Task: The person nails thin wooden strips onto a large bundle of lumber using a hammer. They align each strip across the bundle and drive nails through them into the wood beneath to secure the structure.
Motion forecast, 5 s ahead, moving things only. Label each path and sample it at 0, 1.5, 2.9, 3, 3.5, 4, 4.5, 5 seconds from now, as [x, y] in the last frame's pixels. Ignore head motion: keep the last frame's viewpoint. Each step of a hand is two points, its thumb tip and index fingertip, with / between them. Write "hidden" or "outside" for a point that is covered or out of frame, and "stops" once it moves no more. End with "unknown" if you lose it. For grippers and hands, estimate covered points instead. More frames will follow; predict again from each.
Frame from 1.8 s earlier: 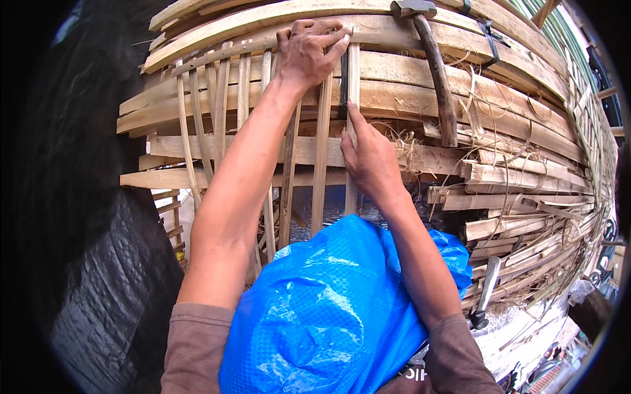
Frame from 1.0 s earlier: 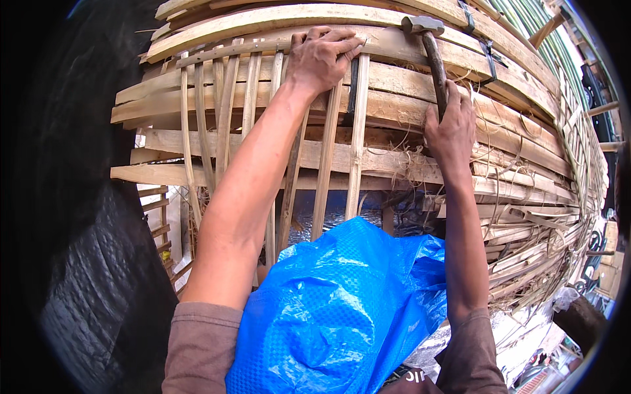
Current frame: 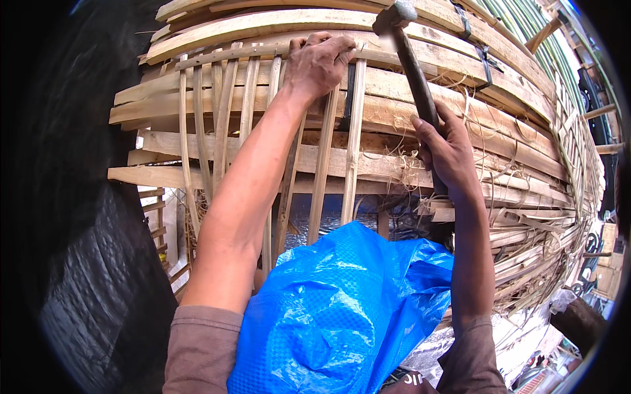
hammer with wooden handle: [416, 81] [408, 81] [389, 85] [390, 81] [423, 181] [402, 178] [404, 177] [396, 196]
left hand: [353, 55]/[352, 44] [354, 55]/[350, 42] [349, 55]/[344, 43] [350, 55]/[347, 43] [338, 52]/[336, 42] [331, 49]/[331, 39] stops
right hand: [414, 120]/[415, 108] [404, 109]/[405, 106] [391, 109]/[401, 109] [393, 110]/[401, 107] [405, 219]/[418, 206] [389, 215]/[401, 201] [390, 215]/[400, 203] [475, 302]/[492, 296]

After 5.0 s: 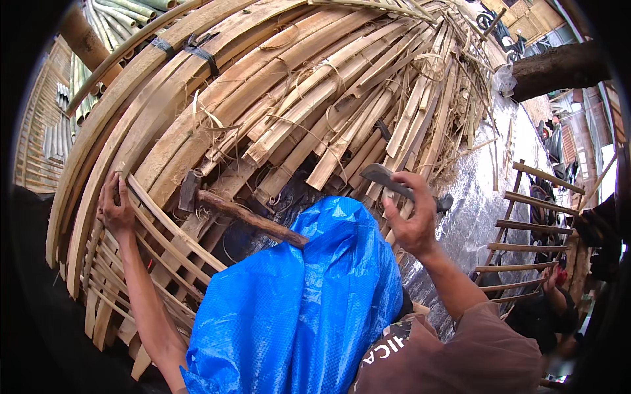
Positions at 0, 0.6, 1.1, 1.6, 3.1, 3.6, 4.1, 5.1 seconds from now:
ladder-like bamboo slat panel: [529, 236] [524, 232] [529, 221] [530, 162] [510, 142] [558, 201] [559, 252] [543, 276]
right hand: [392, 202]/[401, 180] [523, 217]/[531, 236] [524, 198]/[529, 206] [501, 158]/[516, 159] [463, 168]/[481, 162] [564, 183]/[565, 187] [577, 253]/[577, 254] [529, 285]/[528, 287]

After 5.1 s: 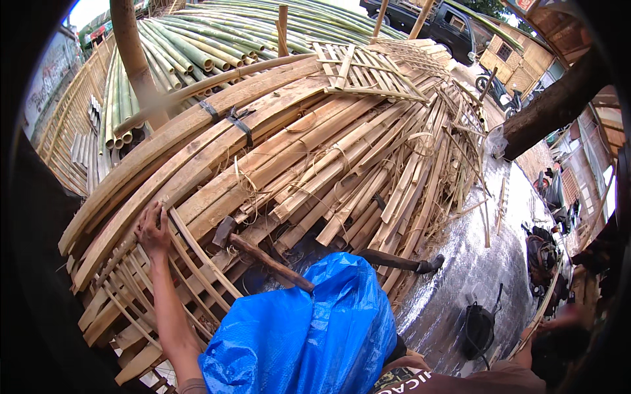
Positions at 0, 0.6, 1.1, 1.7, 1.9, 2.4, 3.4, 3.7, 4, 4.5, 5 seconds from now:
ladder-like bamboo slat panel: [540, 310] [512, 313] [502, 323] [525, 343] [538, 365] hidden hidden hidden hidden hidden hidden
right hand: [528, 323]/[527, 325] [508, 328]/[507, 330] [503, 330]/[501, 333] [520, 310]/[519, 314] [508, 296]/[511, 295] [341, 286]/[344, 262] [342, 244]/[341, 235] [283, 266]/[296, 250] [271, 274]/[276, 259] [276, 276]/[278, 263] [272, 273]/[271, 259]

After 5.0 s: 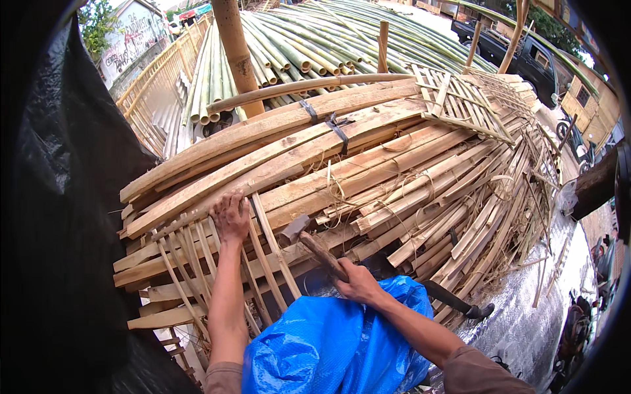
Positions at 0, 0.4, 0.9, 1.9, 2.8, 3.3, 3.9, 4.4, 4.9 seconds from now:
hammer with wooden handle: [323, 256] [310, 243] [311, 244] [306, 247] [305, 248] [305, 249] [315, 249] [308, 246] [320, 262]
right hand: [335, 279]/[338, 265] [330, 268]/[330, 250] [331, 267]/[333, 255] [328, 270]/[329, 257] [326, 272]/[327, 256] [326, 273]/[327, 257] [329, 273]/[331, 258] [327, 273]/[330, 257] [417, 174]/[422, 173]

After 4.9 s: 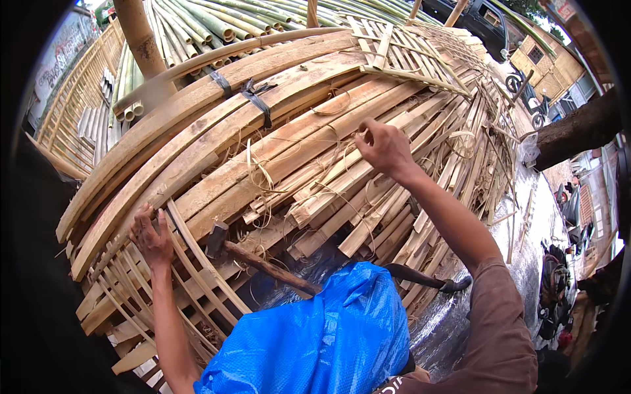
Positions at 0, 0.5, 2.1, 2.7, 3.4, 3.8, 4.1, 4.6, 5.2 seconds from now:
cross-braced bamboo lattice panel: [406, 54] [401, 53] [545, 260] [531, 277] [575, 203] [568, 145] [492, 32] [399, 80] [363, 86]
right hand: [359, 141]/[366, 138] [397, 84]/[396, 66] [601, 176]/[600, 178] [577, 210]/[576, 205] unknown

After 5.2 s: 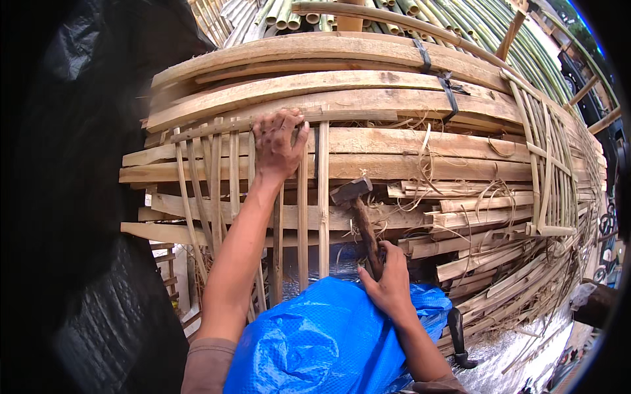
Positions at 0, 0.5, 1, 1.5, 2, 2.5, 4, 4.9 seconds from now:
hammer with wooden handle: [367, 231] [365, 226] [376, 163] [362, 193] [344, 206] [347, 210] [370, 128] [371, 121]
thin bamboo strip: [323, 197] [323, 197] [312, 207] [315, 207] [319, 204] [326, 200] stops
left hand: [304, 127]/[299, 119] [307, 128]/[302, 120] [326, 141]/[307, 115] [329, 141]/[313, 115] [327, 141]/[313, 117] [327, 142]/[312, 116] [332, 143]/[309, 111] [331, 144]/[305, 110]
right hand: [366, 267]/[386, 240] [357, 257]/[368, 245] [364, 196]/[378, 183] [339, 221]/[361, 207] [312, 239]/[341, 222] [326, 246]/[349, 223] [362, 142]/[371, 127] [367, 135]/[373, 120]

